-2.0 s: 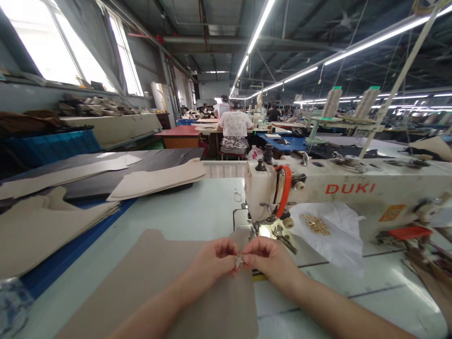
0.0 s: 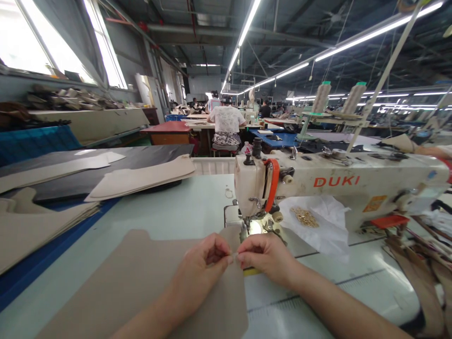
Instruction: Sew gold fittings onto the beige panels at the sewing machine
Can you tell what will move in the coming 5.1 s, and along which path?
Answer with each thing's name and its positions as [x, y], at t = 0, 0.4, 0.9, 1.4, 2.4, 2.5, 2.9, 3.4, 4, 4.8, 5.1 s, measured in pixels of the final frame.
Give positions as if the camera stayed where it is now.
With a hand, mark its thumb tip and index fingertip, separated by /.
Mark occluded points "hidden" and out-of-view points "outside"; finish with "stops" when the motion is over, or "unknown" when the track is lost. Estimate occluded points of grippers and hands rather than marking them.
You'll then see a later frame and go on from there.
beige fabric panel: [155, 289] [155, 289] [154, 311] [154, 325] [160, 320] [161, 318] [165, 315] [165, 307] [164, 298] [169, 294] [169, 293]
gold fitting with beige loop: [234, 256] [236, 256] [239, 250] [238, 249] hidden hidden hidden hidden [239, 247] stops
left hand: [231, 257]/[227, 258] [222, 260]/[231, 244] [229, 267]/[230, 240] [232, 251]/[236, 255] [233, 250]/[238, 257] [234, 250]/[238, 257] [236, 249]/[238, 258] [235, 249]/[239, 257] [237, 248]/[238, 257] [240, 246]/[240, 255] [241, 246]/[241, 256]
right hand: [236, 259]/[237, 260] [244, 259]/[246, 259] [239, 252]/[247, 253] [238, 251]/[241, 251] [249, 254]/[246, 257] [248, 256]/[246, 259] [251, 267]/[249, 265] [254, 283]/[253, 282] [243, 283]/[244, 282] stops

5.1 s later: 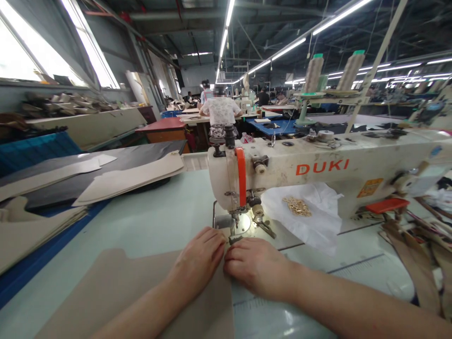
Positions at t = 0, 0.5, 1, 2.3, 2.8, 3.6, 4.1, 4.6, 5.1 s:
beige fabric panel: [145, 297] [139, 311] [135, 317] [172, 265] [170, 267] [164, 283] [168, 278] [182, 253] [181, 256]
left hand: [225, 243]/[226, 252] [225, 244]/[227, 251] [225, 244]/[227, 251] [234, 229]/[241, 227] [234, 227]/[240, 227] [233, 229]/[238, 226] [234, 233]/[237, 228] [235, 229]/[237, 225] [235, 228]/[236, 224]
right hand: [227, 278]/[232, 276] [228, 262]/[228, 261] [229, 264]/[230, 263] [242, 242]/[240, 241] [243, 241]/[241, 240] [241, 253]/[240, 251] [242, 252]/[244, 252] [240, 244]/[245, 248] [240, 244]/[244, 249]

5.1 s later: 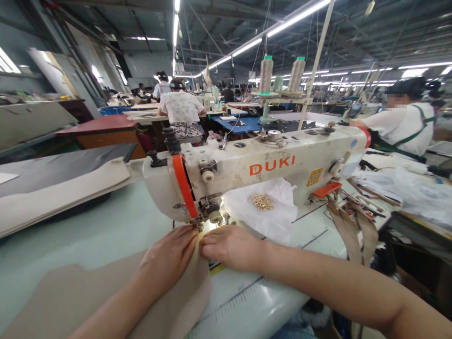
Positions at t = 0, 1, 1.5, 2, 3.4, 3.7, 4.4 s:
beige fabric panel: [120, 297] outside outside outside [32, 211] stops
beige fabric panel: outside outside outside outside hidden hidden [116, 338]
left hand: [197, 240]/[200, 234] [175, 283]/[185, 280] [179, 292]/[185, 284] unknown
right hand: [204, 257]/[209, 260] [202, 270]/[197, 275] [207, 276]/[198, 283] [198, 286]/[189, 291] [203, 274]/[196, 282] [203, 274]/[197, 281] [198, 300]/[183, 289]

